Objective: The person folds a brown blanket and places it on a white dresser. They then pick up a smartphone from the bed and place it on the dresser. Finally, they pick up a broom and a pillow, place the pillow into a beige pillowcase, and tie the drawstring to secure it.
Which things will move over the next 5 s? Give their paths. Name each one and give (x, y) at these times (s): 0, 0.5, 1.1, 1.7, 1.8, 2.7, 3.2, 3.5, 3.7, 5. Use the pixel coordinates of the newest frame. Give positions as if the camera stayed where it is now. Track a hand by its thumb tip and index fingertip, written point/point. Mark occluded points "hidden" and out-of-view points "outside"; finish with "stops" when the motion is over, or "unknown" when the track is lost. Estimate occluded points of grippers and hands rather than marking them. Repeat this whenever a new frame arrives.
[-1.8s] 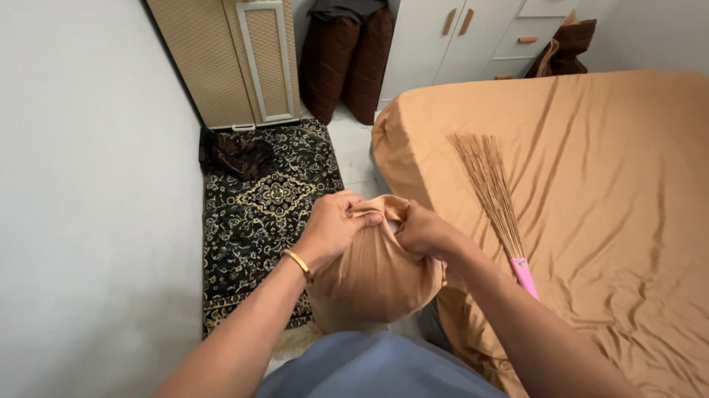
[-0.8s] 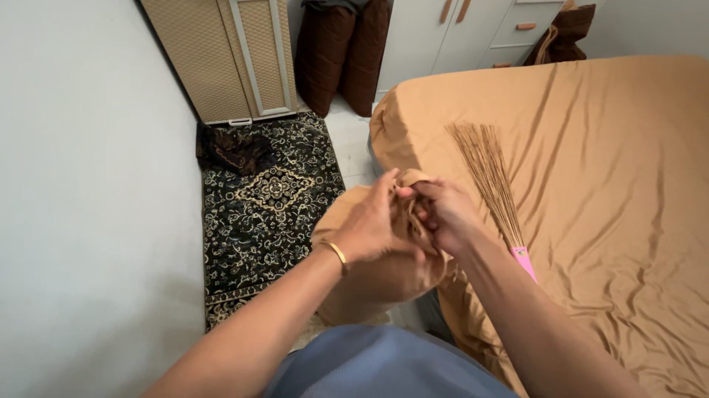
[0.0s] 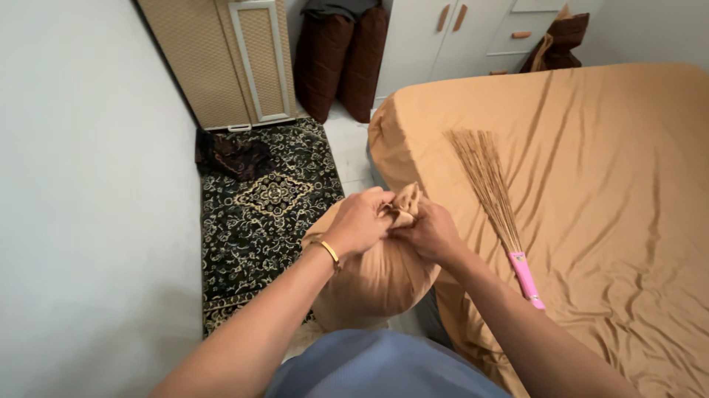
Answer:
bolster pillow in beige drawstring pillowcase: (371, 269) (371, 259) (375, 262) (378, 266) (378, 272) (373, 263) (371, 269) (369, 273) (361, 270) (341, 261)
left hand: (399, 217)/(397, 204) (385, 259)/(357, 181) (373, 198)/(373, 200) (413, 278)/(387, 189) (417, 273)/(396, 190) (396, 211)/(377, 213) (409, 233)/(397, 201) (392, 229)/(392, 215) (385, 226)/(377, 218) (363, 207)/(352, 196)
right hand: (389, 234)/(393, 212) (413, 199)/(402, 200) (383, 216)/(393, 196) (391, 213)/(386, 207) (390, 208)/(386, 202) (398, 213)/(401, 212) (395, 218)/(392, 221) (404, 220)/(399, 220) (461, 233)/(453, 225) (386, 198)/(385, 201)

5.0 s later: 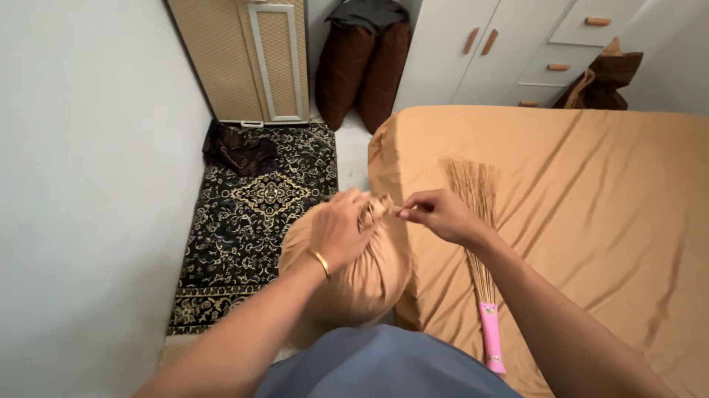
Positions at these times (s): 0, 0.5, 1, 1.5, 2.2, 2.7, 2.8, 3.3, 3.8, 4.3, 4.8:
bolster pillow in beige drawstring pillowcase: (350, 269) (351, 236) (370, 229) (368, 239) (360, 266) (363, 276) (369, 280) (378, 275) (365, 262) (359, 257) (371, 261)
left hand: (380, 219)/(371, 207) (347, 156)/(335, 166) (370, 162)/(361, 174) (374, 168)/(362, 179) (377, 204)/(384, 201) (367, 232)/(373, 231) (372, 244)/(377, 243) (373, 246)/(378, 246) (351, 232)/(361, 219) (358, 224)/(358, 204) (373, 227)/(373, 214)
right hand: (405, 214)/(403, 216) (446, 202)/(439, 212) (346, 262)/(346, 262) (383, 207)/(390, 206) (415, 205)/(406, 207) (340, 209)/(331, 217) (324, 229)/(313, 239) (310, 259)/(306, 267) (350, 172)/(350, 179) (421, 132)/(415, 132) (384, 199)/(370, 196)

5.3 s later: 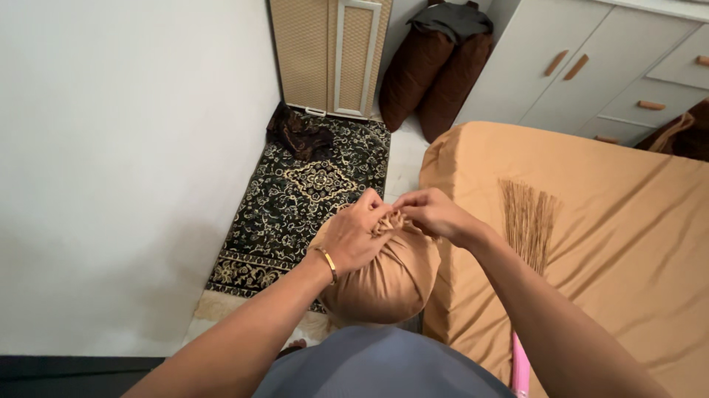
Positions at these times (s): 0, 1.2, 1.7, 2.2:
bolster pillow in beige drawstring pillowcase: (377, 272) (386, 278) (383, 270) (387, 258)
left hand: (394, 227)/(389, 215) (414, 218)/(401, 219) (420, 198)/(408, 201) (419, 189)/(408, 200)
right hand: (402, 214)/(397, 220) (420, 232)/(428, 228) (432, 242)/(439, 246) (430, 230)/(431, 238)

